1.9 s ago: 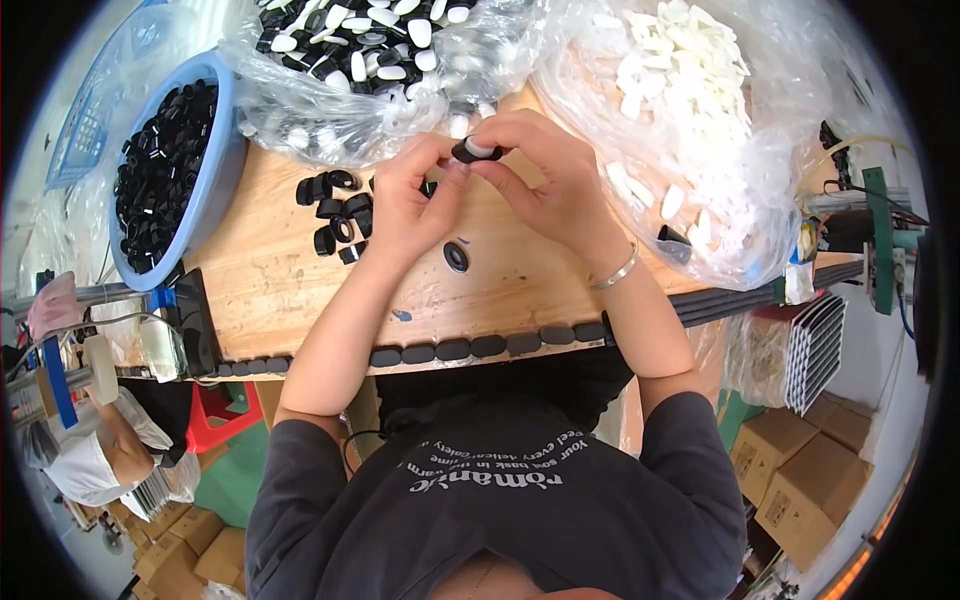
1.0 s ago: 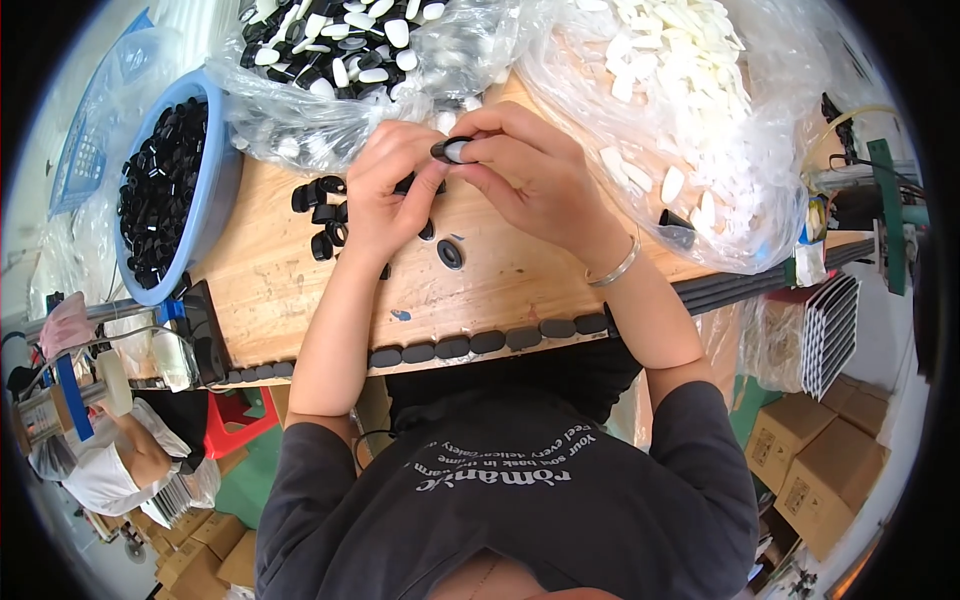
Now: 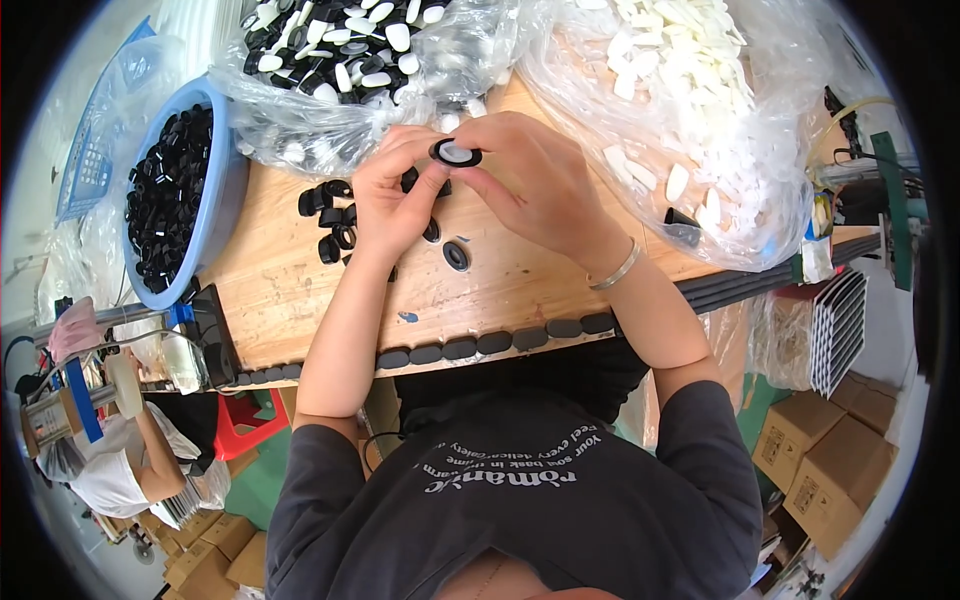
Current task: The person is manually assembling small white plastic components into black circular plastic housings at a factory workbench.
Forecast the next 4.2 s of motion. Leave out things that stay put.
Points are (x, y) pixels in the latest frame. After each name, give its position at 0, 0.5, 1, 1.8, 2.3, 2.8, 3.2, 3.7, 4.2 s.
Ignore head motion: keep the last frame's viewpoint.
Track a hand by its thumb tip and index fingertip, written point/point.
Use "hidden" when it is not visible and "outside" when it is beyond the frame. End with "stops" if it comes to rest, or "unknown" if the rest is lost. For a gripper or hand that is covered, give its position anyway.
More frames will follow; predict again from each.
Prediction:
black oval plastic housing: (454, 153) (454, 149) (452, 154) (415, 136) (443, 149) (458, 153) (452, 153) stops
white plastic insert: (454, 151) (454, 148) (452, 153) (415, 136) (443, 149) (458, 153) (451, 151) stops
small translucent white plastic piece: hidden hidden hidden hidden hidden (637, 144) (461, 140) (453, 156) hidden
left hand: (448, 164)/(453, 146) (452, 167)/(453, 151) (437, 170)/(441, 151) (427, 153)/(404, 114) (450, 168)/(435, 126) (465, 174)/(446, 135) (451, 164)/(429, 131) stops
right hand: (461, 168)/(462, 141) (463, 165)/(458, 147) (467, 169)/(465, 153) (546, 119)/(556, 95) (694, 175)/(690, 165) (596, 113)/(599, 93) (480, 144)/(480, 130) (465, 166)/(467, 158) (467, 174)/(459, 145)

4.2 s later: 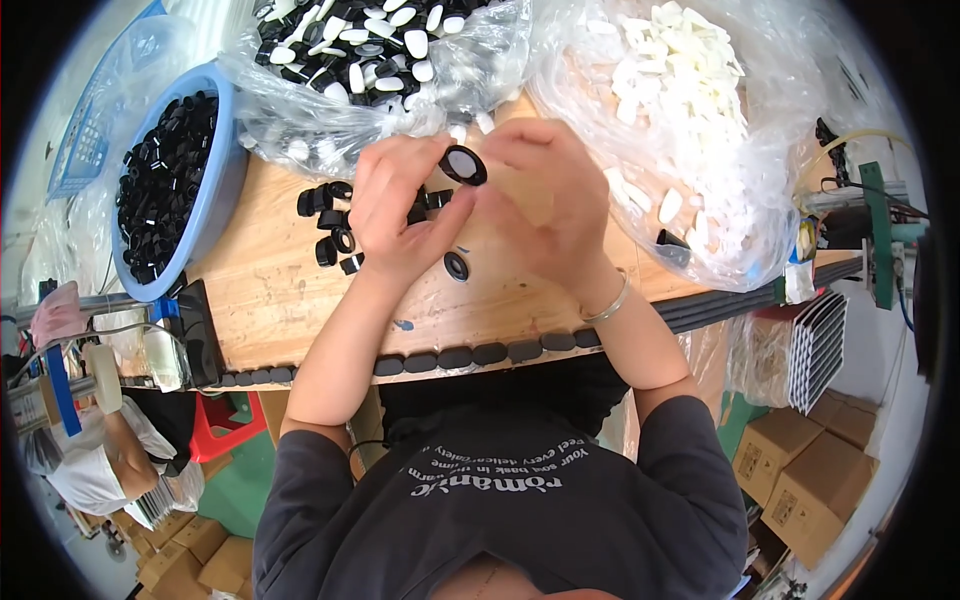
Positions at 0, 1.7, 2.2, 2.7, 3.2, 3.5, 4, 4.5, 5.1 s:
black oval plastic housing: (462, 165) (457, 144) (463, 153) (485, 174) (498, 135) (500, 138) (493, 151) outside hidden
white plastic insert: (462, 165) (456, 144) (459, 145) (463, 146) (466, 147) (462, 142) (460, 155) outside hidden
black oval plastic housing: (439, 198) (439, 198) (439, 198) (439, 198) (439, 198) (439, 198) (439, 198) (465, 202) (495, 208)
left hand: (465, 181)/(450, 144) (458, 165)/(450, 121) (463, 171)/(457, 131) (478, 189)/(482, 149) (470, 164)/(460, 130) (432, 144)/(438, 147) (458, 162)/(459, 162) (453, 206)/(443, 188) (494, 219)/(503, 197)
right hand: (483, 186)/(479, 157) (597, 91)/(593, 82) (475, 150)/(484, 145) (482, 168)/(471, 158) (495, 142)/(484, 123) (502, 138)/(490, 118) (495, 153)/(482, 134) outside (648, 100)/(634, 78)

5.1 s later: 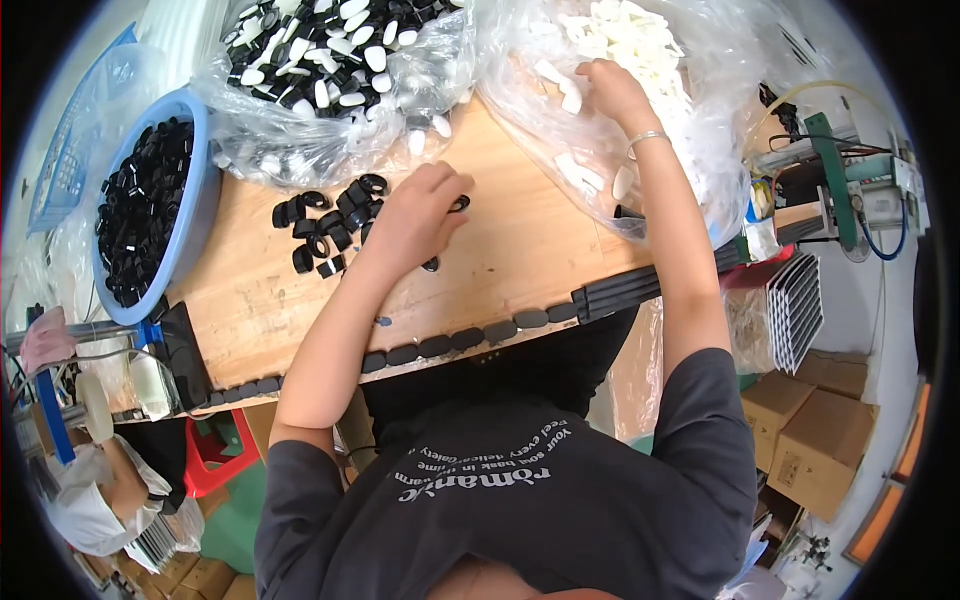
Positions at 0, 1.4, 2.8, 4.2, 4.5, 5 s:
black oval plastic housing: (459, 202) (429, 155) (445, 135) (429, 151) stops
white plastic insert: hidden (454, 153) (437, 148) (407, 157) (414, 157) (416, 160)
left hand: (459, 214)/(465, 192) (424, 172)/(423, 150) (426, 168)/(423, 169) (412, 162)/(408, 154) (420, 167)/(414, 159) (411, 167)/(409, 159)
right hand: (595, 90)/(580, 72) (444, 165)/(433, 151) (447, 148)/(471, 106) (438, 173)/(438, 148) stops

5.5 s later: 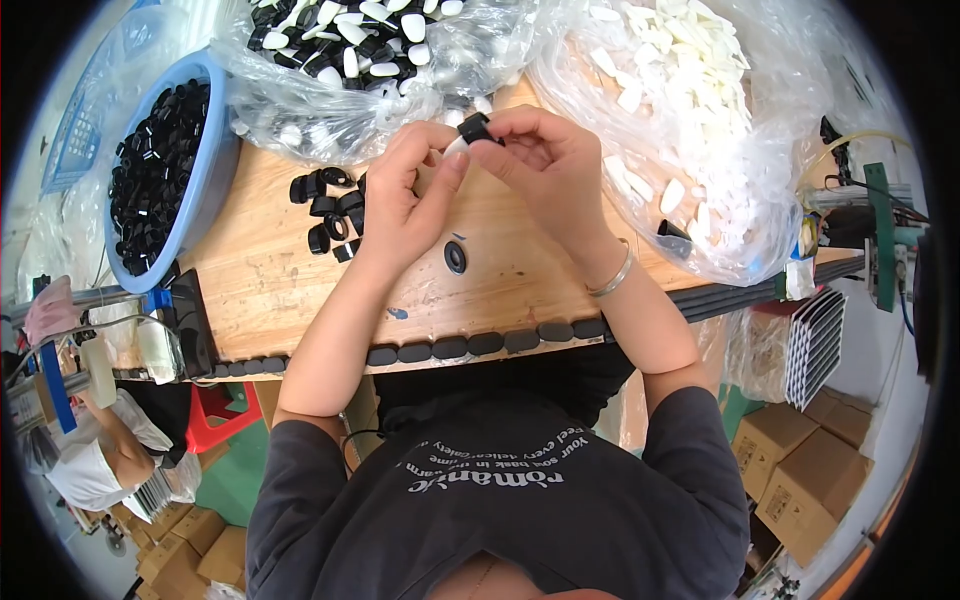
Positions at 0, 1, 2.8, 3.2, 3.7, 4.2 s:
black oval plastic housing: (475, 129) (465, 162) (470, 145) (465, 147) (416, 127) (463, 143)
white plastic insert: (456, 147) (464, 157) (470, 145) (462, 145) (416, 127) (463, 143)
left hand: (459, 158)/(458, 155) (438, 168)/(447, 149) (457, 165)/(457, 116) (442, 161)/(451, 120) (426, 148)/(405, 100) (463, 165)/(456, 119)
right hand: (476, 153)/(478, 130) (466, 178)/(475, 162) (465, 165)/(481, 139) (459, 173)/(477, 149) (671, 161)/(670, 154) (676, 156)/(670, 145)

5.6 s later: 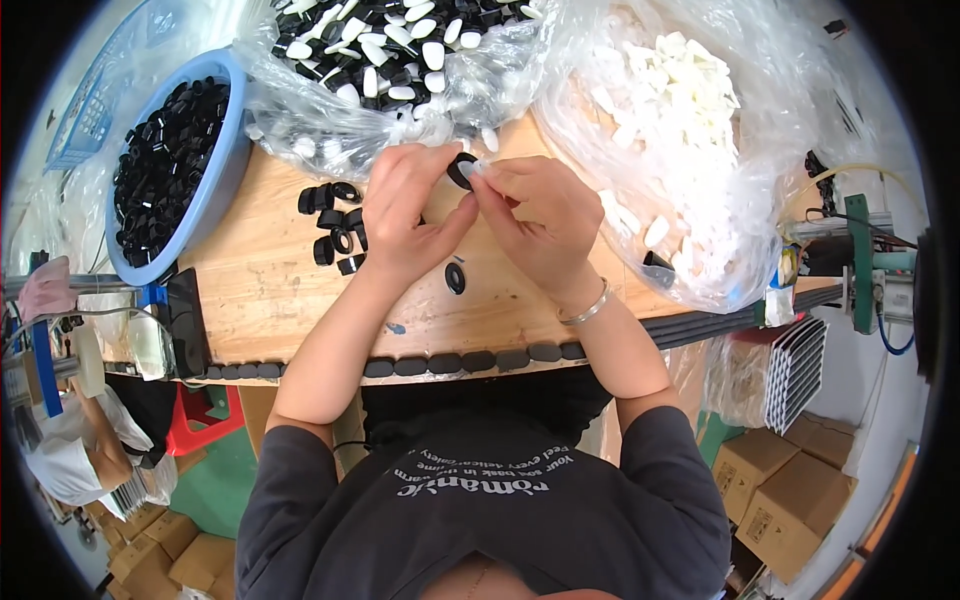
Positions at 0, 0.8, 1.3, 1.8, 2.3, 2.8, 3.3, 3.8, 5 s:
black oval plastic housing: (463, 171) (474, 182) (475, 178) (431, 146) (466, 171) (457, 161) (469, 163) (467, 164) (482, 180)
white plastic insert: (465, 169) hidden hidden (431, 146) (466, 171) (455, 161) (468, 162) (467, 164) hidden
small translucent white plastic piece: (475, 169) (473, 178) (541, 154) (589, 139) (624, 131) hidden hidden hidden hidden
left hand: (461, 189)/(458, 147) (470, 193)/(472, 153) (468, 190)/(476, 154) (440, 164)/(426, 122) (466, 189)/(465, 146) (458, 182)/(453, 135) (466, 182)/(466, 138) (468, 185)/(466, 142) (473, 199)/(483, 157)
right hand: (480, 180)/(490, 179) (474, 188)/(464, 171) (470, 177)/(463, 167) (665, 187)/(665, 180) (641, 135)/(643, 126) (600, 82)/(601, 61) (581, 48)/(584, 30) (601, 119)/(594, 91) (489, 185)/(487, 164)

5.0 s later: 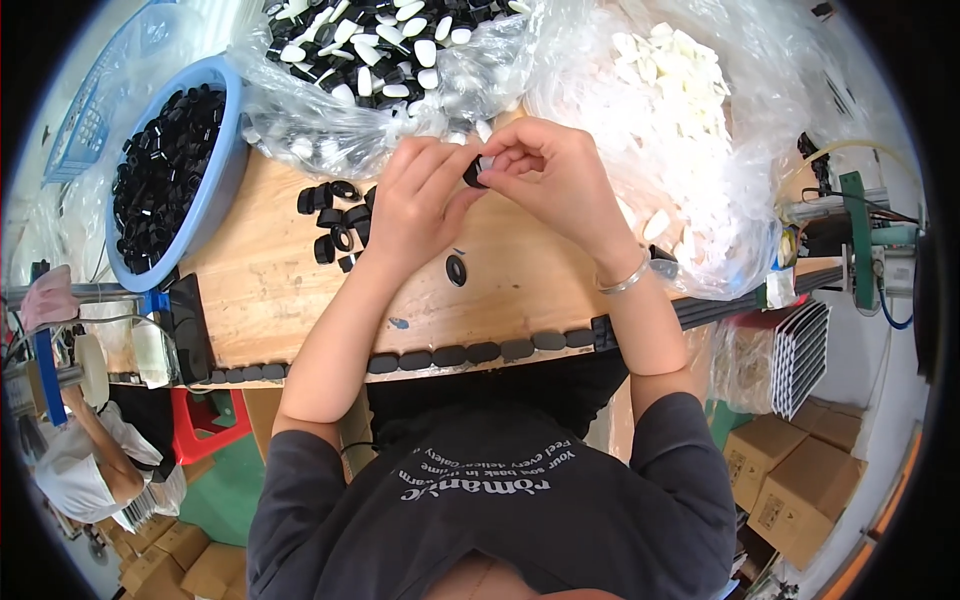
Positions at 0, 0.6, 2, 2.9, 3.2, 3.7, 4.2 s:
black oval plastic housing: (477, 171) (469, 173) (497, 143) hidden hidden hidden hidden
clear plastic bag of black-and-white parts: (381, 72) (381, 72) (381, 72) (381, 72) (379, 69) (393, 44) (390, 33)
left hand: (469, 191)/(477, 148) (466, 188)/(468, 148) (447, 159)/(451, 155) (448, 185)/(449, 170) (360, 151)/(360, 110) (313, 19)/(311, 21) (289, 25)/(297, 21)
right hand: (484, 176)/(481, 155) (483, 175)/(481, 154) (505, 143)/(492, 127) (469, 90)/(472, 64) (489, 120)/(441, 67) (518, 21)/(521, 18) outside

